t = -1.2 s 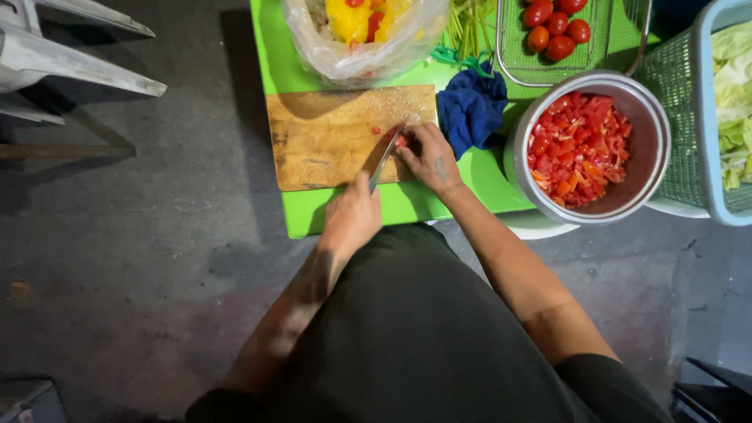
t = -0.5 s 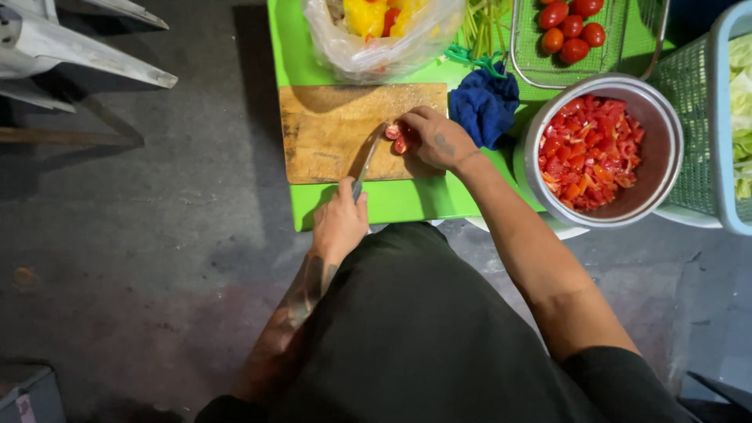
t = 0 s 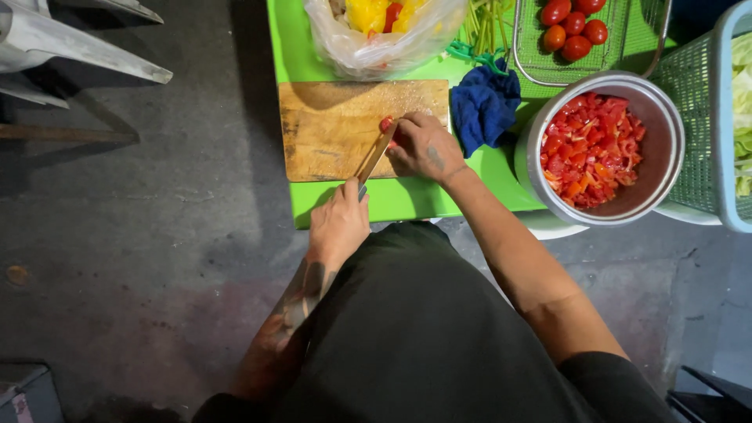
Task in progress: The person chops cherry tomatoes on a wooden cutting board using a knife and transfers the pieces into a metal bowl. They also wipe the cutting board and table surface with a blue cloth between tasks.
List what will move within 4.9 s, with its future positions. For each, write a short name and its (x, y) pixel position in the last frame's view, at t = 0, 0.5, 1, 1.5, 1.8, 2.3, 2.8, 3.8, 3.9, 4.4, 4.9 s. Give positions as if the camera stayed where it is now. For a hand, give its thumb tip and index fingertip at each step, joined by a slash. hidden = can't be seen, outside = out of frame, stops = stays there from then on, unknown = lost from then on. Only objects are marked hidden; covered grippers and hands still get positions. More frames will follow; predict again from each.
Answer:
cleaver knife with dark handle: (374, 160) (377, 147) (379, 147) (384, 151) (386, 138) (384, 141) (389, 137) (326, 151) (348, 153) (428, 136) (442, 117)
cut cherry tomato pieces: (390, 130) (388, 130) (388, 129) (388, 130) (389, 133) (388, 133) (388, 133) (383, 131) (382, 132) (460, 109) hidden
left hand: (363, 197)/(357, 184) (370, 182)/(361, 170) (373, 184)/(364, 172) (376, 186)/(369, 175) (382, 169)/(371, 158) (379, 175)/(370, 164) (385, 173)/(376, 161) (326, 184)/(321, 179) (343, 183)/(339, 179) (414, 167)/(410, 149) (416, 160)/(404, 137)
right hand: (390, 149)/(394, 127) (391, 149)/(396, 128) (390, 149)/(397, 136) (390, 149)/(398, 138) (391, 149)/(397, 135) (392, 153)/(400, 136) (398, 154)/(403, 135) (394, 152)/(388, 114) (387, 153)/(382, 116) (443, 132)/(469, 95) (556, 180)/(589, 151)

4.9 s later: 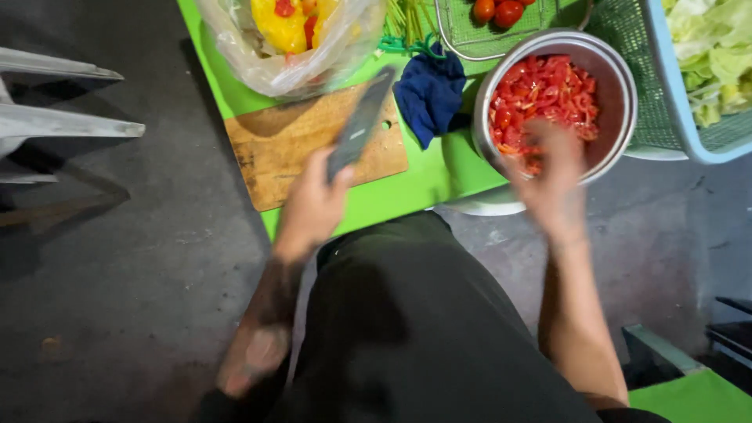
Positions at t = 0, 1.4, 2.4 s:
cleaver knife with dark handle: (356, 132) (309, 158) (320, 170)
metal bowl of chopped tomatoes: (557, 108) (557, 108) (546, 125)
left hand: (351, 175)/(337, 153) (332, 200)/(324, 184) (511, 161)/(489, 128)
right hand: (499, 160)/(523, 125) (514, 182)/(510, 190) (595, 167)/(603, 148)

